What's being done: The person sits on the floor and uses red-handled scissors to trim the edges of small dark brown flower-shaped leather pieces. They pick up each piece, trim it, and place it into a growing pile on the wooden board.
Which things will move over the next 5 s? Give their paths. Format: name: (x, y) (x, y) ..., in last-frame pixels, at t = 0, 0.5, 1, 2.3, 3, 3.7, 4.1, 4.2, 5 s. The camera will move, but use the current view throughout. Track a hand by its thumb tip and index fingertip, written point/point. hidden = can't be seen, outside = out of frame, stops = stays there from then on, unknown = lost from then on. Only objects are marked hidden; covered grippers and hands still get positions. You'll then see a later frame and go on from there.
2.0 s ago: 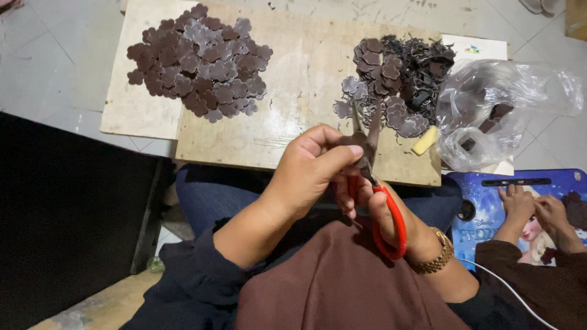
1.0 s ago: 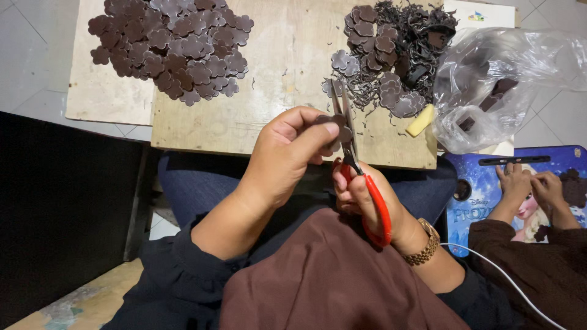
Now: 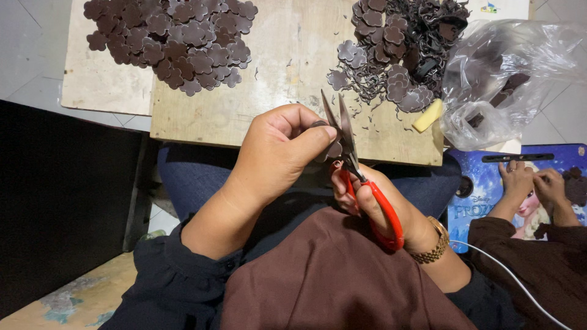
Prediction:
red-handled scissors: (355, 170) (365, 160) (350, 169) (350, 175) (350, 172) (352, 173) (354, 174) (355, 172) (354, 167)
dark brown leather flower piece: (327, 140) (315, 124) (311, 114) (322, 130) (324, 131) (329, 135) (333, 140) (337, 141) (344, 139)
left hand: (328, 131)/(327, 135) (320, 124)/(320, 116) (317, 117)/(322, 105) (328, 138)/(312, 118) (325, 136)/(317, 123) (328, 139)/(322, 134) (334, 142)/(329, 143) (338, 140)/(331, 143) (338, 131)/(336, 129)
right hand: (364, 189)/(341, 195) (375, 178)/(345, 186) (359, 194)/(328, 186) (359, 203)/(336, 197) (369, 199)/(327, 191) (363, 196)/(329, 192) (368, 189)/(330, 185) (365, 187)/(334, 191) (365, 189)/(334, 188)

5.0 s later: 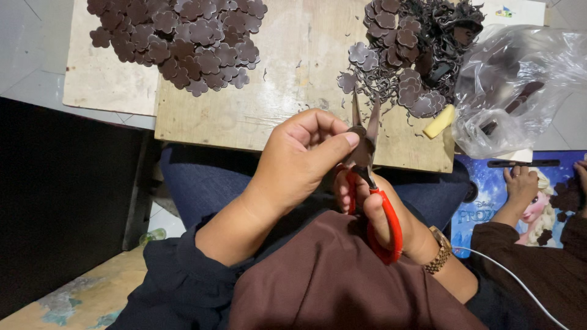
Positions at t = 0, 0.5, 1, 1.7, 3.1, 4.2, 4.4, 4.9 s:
dark brown leather flower piece: (357, 147) (355, 149) (347, 151) (337, 151) (329, 138) (323, 132) stops
left hand: (350, 138)/(348, 135) (347, 140)/(344, 137) (342, 139)/(339, 138) (334, 137)/(332, 134) (329, 131)/(329, 120) (332, 131)/(319, 109) (333, 131)/(320, 109) (337, 134)/(337, 138)
right hand: (378, 200)/(343, 195) (376, 194)/(350, 201) (371, 198)/(349, 205) (365, 194)/(347, 205) (361, 188)/(345, 200) (361, 190)/(348, 201) stops

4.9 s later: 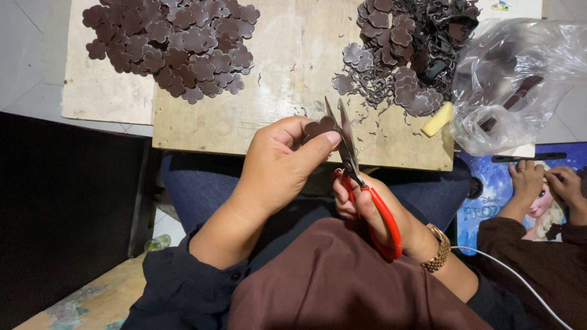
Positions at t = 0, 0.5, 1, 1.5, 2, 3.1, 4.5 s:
dark brown leather flower piece: (322, 133) (323, 130) (322, 140) (318, 137) (318, 137) (317, 135) (332, 145)
left hand: (332, 137)/(333, 141) (328, 137)/(331, 138) (328, 146)/(332, 149) (326, 145)/(323, 151) (321, 145)/(321, 153) (322, 140)/(321, 141) (330, 146)/(329, 143)
right hand: (362, 194)/(345, 204) (364, 193)/(349, 203) (365, 202)/(335, 200) (364, 199)/(346, 205) (363, 200)/(334, 203) (357, 194)/(334, 202) (365, 200)/(327, 200)

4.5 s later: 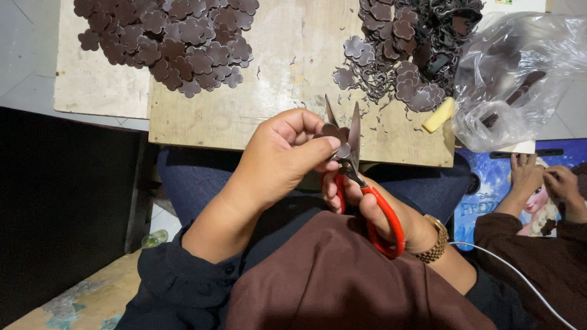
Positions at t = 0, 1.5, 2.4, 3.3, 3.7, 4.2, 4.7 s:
red-handled scissors: (353, 174) (361, 168) (354, 168) (384, 144) (386, 150) (382, 107) (385, 86)
dark brown leather flower piece: (333, 141) (342, 140) (322, 131) (207, 30) hidden hidden hidden
left hand: (331, 142)/(330, 139) (339, 138)/(336, 140) (320, 129)/(316, 125) (232, 28)/(202, 14) (323, 147)/(279, 89) (361, 118)/(334, 64) (364, 50)/(352, 21)
right hand: (367, 198)/(327, 197) (365, 183)/(347, 192) (353, 184)/(345, 196) (394, 142)/(369, 165) (364, 159)/(371, 163) (367, 110)/(388, 106) (369, 89)/(392, 83)

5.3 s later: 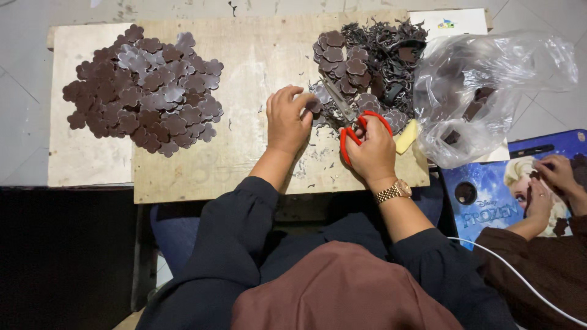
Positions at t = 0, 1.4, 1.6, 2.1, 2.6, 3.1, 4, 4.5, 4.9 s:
red-handled scissors: (352, 118) (337, 124) (335, 123) (337, 125) (355, 134) (355, 151) (350, 142) (340, 130) (326, 131)
dark brown leather flower piece: (312, 105) (250, 147) (251, 147) (254, 147) (284, 162) (289, 186) (285, 166) (282, 154) (283, 148)
left hand: (315, 105)/(316, 93) (248, 141)/(245, 137) (250, 143)/(247, 138) (252, 146)/(250, 143) (281, 162)/(277, 157) (285, 185)/(284, 180) (286, 167)/(282, 157) (277, 153)/(275, 150) (278, 148)/(276, 144)
right hand: (338, 125)/(357, 116) (335, 134)/(346, 124) (333, 135)/(345, 124) (333, 138)/(347, 127) (349, 148)/(365, 128) (352, 165)/(366, 144) (371, 145)/(390, 122) (338, 145)/(353, 123) (326, 152)/(342, 133)

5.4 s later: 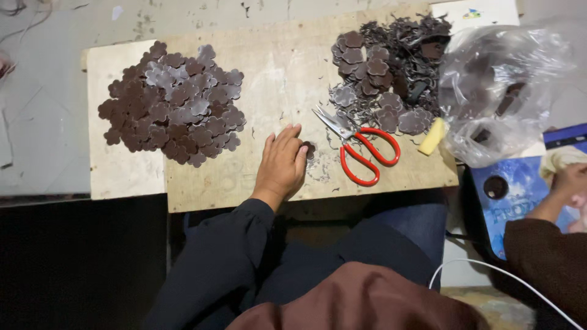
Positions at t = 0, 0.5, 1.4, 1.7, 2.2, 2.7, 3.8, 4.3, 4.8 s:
left hand: (304, 149)/(301, 145) (304, 147)/(300, 143) (307, 147)/(302, 140) (305, 148)/(300, 143) (305, 147)/(301, 142) (302, 147)/(298, 141) (306, 146)/(302, 140) (310, 145)/(305, 137) (309, 139)/(305, 132)
right hand: (464, 244)/(463, 224) (474, 169)/(480, 149) (434, 200)/(435, 165) (445, 241)/(447, 207) (454, 242)/(461, 214) (345, 172)/(351, 158) (361, 159)/(364, 141) (359, 155)/(366, 142) (352, 150)/(364, 128)

